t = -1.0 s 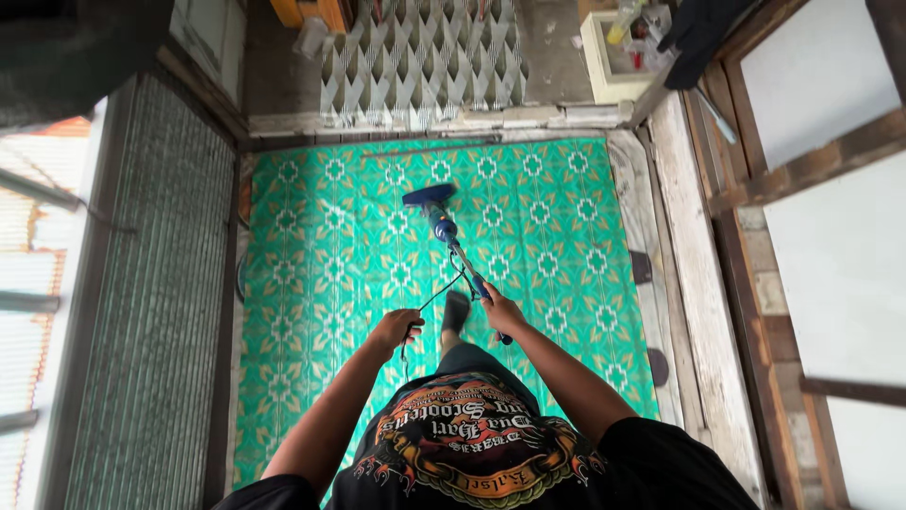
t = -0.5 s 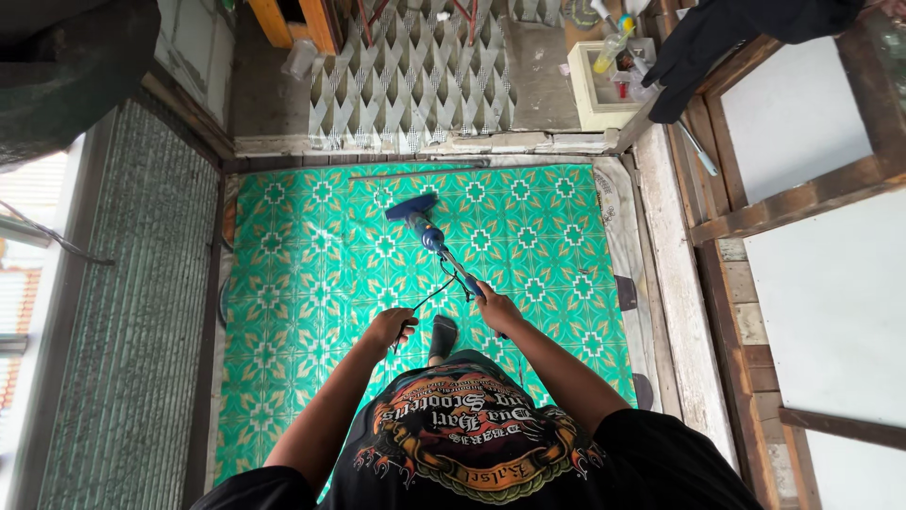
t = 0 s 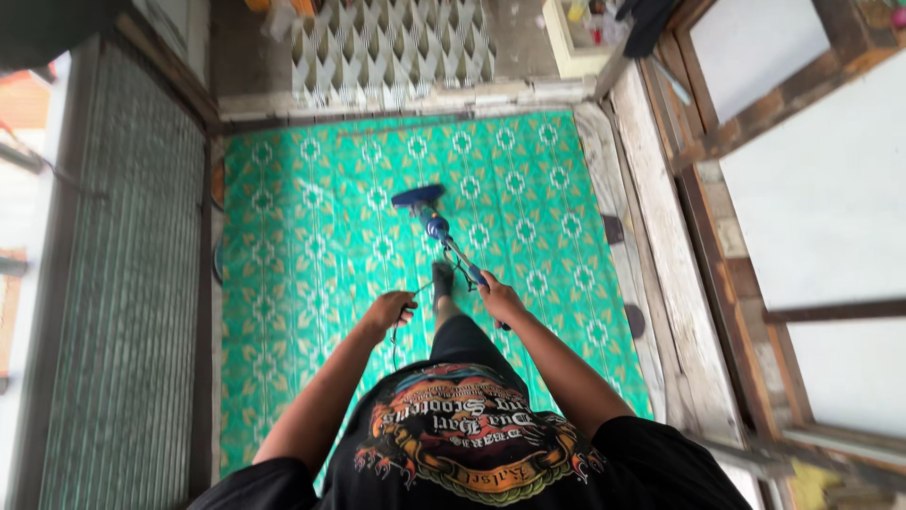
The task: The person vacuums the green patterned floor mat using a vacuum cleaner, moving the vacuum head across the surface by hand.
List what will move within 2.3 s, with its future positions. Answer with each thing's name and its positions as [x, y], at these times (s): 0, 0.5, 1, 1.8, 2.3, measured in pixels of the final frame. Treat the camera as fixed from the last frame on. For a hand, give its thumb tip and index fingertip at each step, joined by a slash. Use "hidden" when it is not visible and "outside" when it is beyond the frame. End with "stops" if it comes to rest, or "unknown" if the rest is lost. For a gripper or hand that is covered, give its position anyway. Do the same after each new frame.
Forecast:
blue stick vacuum cleaner: [440, 232] [457, 321] [500, 424] [490, 391] [462, 304]
black power cord: [422, 289] [448, 371] [513, 493] [498, 432] [468, 342]
left hand: [410, 293]/[416, 300] [428, 381]/[436, 388] [522, 507]/[528, 502] [521, 457]/[519, 484] [500, 365]/[496, 384]
right hand: [481, 287]/[484, 272] [496, 391]/[501, 370] outside [531, 486]/[529, 492] [488, 405]/[494, 387]

